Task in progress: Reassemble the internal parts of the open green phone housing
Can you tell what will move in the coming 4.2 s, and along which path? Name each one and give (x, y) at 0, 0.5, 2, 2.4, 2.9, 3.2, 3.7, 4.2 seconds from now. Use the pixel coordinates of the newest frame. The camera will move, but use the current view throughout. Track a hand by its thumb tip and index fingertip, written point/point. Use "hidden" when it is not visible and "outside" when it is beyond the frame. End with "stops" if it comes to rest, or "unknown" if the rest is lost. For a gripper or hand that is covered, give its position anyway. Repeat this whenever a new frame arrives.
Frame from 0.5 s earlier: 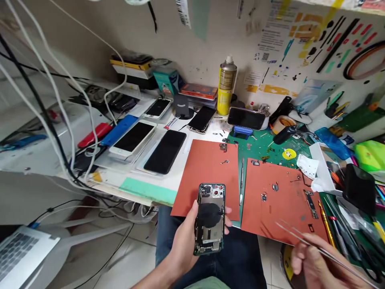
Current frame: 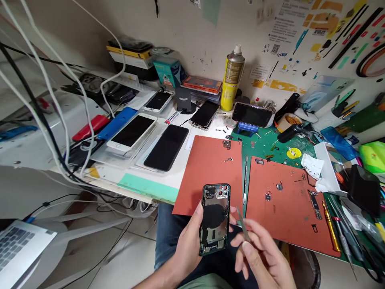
open green phone housing: (215, 218) (216, 220) (213, 223) (214, 231) stops
metal tweezers: (244, 228) (233, 218) (240, 216) (240, 211) (245, 210) (246, 213) (272, 202) (247, 215)
left hand: (204, 202)/(229, 208) (203, 208)/(222, 201) (202, 206)/(227, 211) (206, 208)/(231, 212) (205, 208)/(233, 217) stops
right hand: (244, 238)/(235, 227) (235, 224)/(223, 227) (240, 223)/(234, 214) (247, 222)/(238, 213) (252, 222)/(244, 213) (250, 222)/(242, 212) (269, 212)/(272, 200) (258, 231)/(252, 219)

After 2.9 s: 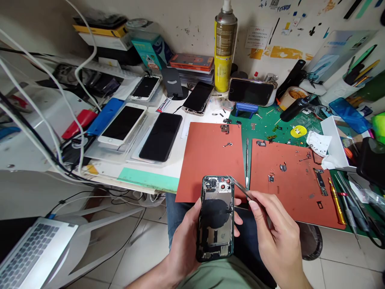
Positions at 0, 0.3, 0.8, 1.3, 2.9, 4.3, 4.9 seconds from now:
metal tweezers: (247, 193) (248, 197) (275, 184) (249, 198) (304, 158) (315, 198) (334, 191)
right hand: (254, 205)/(246, 197) (252, 204)/(244, 196) (272, 194)/(275, 182) (261, 213)/(254, 202) (311, 165)/(304, 163) (331, 214)/(323, 210) (338, 205)/(334, 201)

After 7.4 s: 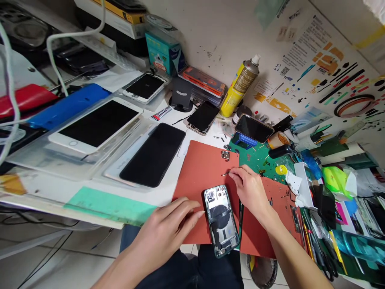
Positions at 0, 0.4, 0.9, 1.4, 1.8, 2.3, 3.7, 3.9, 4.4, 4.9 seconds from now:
small black flex cable: (226, 173) (217, 193) (220, 199) (225, 221) (229, 225) (235, 233) (204, 251) (195, 250) (192, 244) (194, 238)
left hand: (192, 213)/(202, 214) (197, 213)/(208, 209) (205, 222)/(228, 209) (214, 254)/(228, 241) (226, 227)/(227, 228) (218, 220)/(227, 207) (188, 270)/(191, 234) (189, 267)/(187, 250) (176, 258)/(187, 244) (175, 253)/(194, 242)
right hand: (234, 172)/(228, 173) (230, 193)/(220, 193) (232, 196)/(223, 198) (230, 216)/(220, 224) (232, 229)/(223, 240) (243, 232)/(229, 235) (205, 252)/(215, 272) (196, 248)/(202, 266) (193, 242)/(199, 258) (196, 240)/(199, 257)

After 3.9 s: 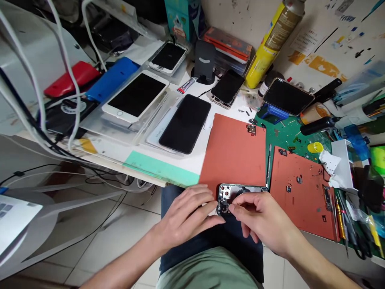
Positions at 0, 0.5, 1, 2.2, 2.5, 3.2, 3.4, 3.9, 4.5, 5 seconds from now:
open green phone housing: (242, 200) (242, 200) (242, 200) (242, 200) (242, 200) (242, 200) (242, 200) (242, 200) (241, 201) (236, 229)
small black flex cable: (226, 207) (223, 202) (224, 199) (222, 200) (222, 198) (223, 198) (223, 198) (223, 196) hidden hidden
left hand: (221, 219)/(219, 206) (210, 211)/(218, 202) (208, 207)/(225, 201) (201, 210)/(217, 205) (205, 208)/(220, 202) (207, 206)/(218, 204) (210, 205)/(214, 208) (211, 207)/(214, 209) (187, 210)/(198, 205) (213, 220)/(241, 209)
right hand: (227, 206)/(233, 220) (223, 201)/(229, 214) (226, 200)/(229, 213) (226, 201)/(227, 214) (227, 201)/(227, 212) (227, 204)/(227, 213) (227, 205)/(227, 213) (231, 201)/(234, 209) (247, 213)/(242, 184) (228, 233)/(254, 212)

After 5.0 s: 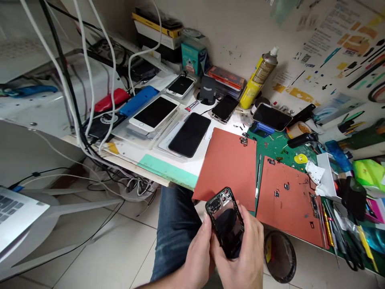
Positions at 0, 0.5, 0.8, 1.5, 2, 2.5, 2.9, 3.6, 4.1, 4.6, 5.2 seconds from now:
open green phone housing: (227, 223) (232, 243) (237, 243) (237, 241) (238, 240) (238, 240) (238, 239) (238, 244) (240, 250) (241, 248) (237, 245)
left hand: (208, 212)/(233, 208) (213, 222)/(229, 210) (217, 225)/(231, 214) (219, 225)/(228, 212) (220, 225)/(228, 211) (220, 216)/(231, 206) (222, 216)/(232, 207) (228, 212)/(233, 203) (229, 214)/(232, 205) stops
right hand: (220, 228)/(242, 207) (249, 216)/(245, 210) (255, 217)/(251, 213) (256, 217)/(251, 211) (256, 216)/(252, 212) (256, 214)/(251, 211) (255, 212)/(252, 212) (256, 213)/(250, 210) (255, 210)/(250, 210) (255, 208)/(251, 210) (249, 235)/(241, 226)

